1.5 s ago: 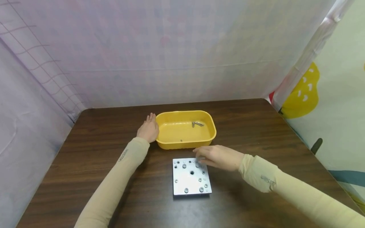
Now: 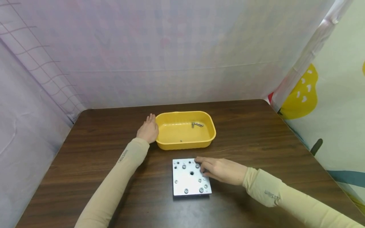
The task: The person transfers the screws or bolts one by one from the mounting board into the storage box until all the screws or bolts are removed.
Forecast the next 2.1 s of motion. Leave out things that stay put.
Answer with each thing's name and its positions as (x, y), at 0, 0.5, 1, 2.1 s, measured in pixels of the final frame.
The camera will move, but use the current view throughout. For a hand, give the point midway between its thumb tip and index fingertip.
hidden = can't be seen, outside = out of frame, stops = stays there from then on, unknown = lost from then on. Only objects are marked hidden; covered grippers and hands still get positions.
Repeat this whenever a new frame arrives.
small metal screw: (202, 173) (202, 171) (201, 160) (201, 134)
right hand: (207, 172) (207, 170) (206, 157) (204, 131)

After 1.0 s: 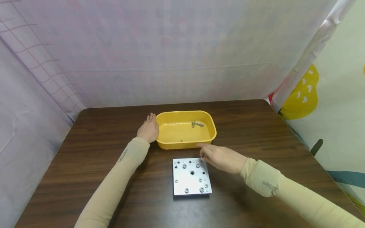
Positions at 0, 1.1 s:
small metal screw: (202, 160) (201, 134)
right hand: (206, 157) (205, 131)

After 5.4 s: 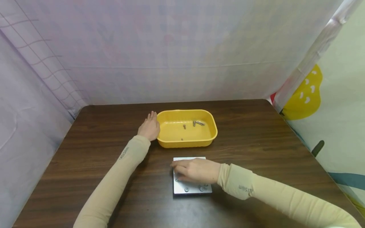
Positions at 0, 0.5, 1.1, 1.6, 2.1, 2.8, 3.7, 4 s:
small metal screw: (177, 180) (177, 179) (177, 180) (177, 180) (176, 174) (182, 152) (192, 126) (193, 122)
right hand: (182, 174) (180, 177) (180, 178) (180, 177) (182, 171) (185, 147) (197, 124) (198, 120)

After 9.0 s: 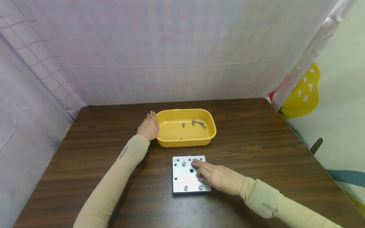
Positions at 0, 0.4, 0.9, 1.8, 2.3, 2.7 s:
small metal screw: (199, 177) (199, 177) (199, 176) (199, 168) (198, 152) (195, 138)
right hand: (204, 176) (204, 176) (204, 174) (203, 166) (203, 149) (201, 135)

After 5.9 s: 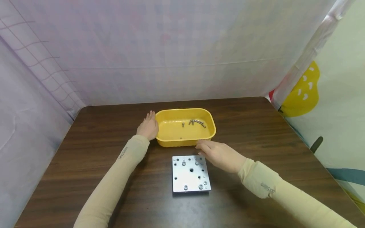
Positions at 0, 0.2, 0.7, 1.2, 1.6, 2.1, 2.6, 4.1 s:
small metal screw: (205, 183) (205, 183) (205, 183) (205, 183) (205, 183) (205, 183) (204, 182) (199, 136)
right hand: (203, 150) (203, 156) (205, 172) (208, 179) (210, 181) (209, 180) (209, 180) (204, 129)

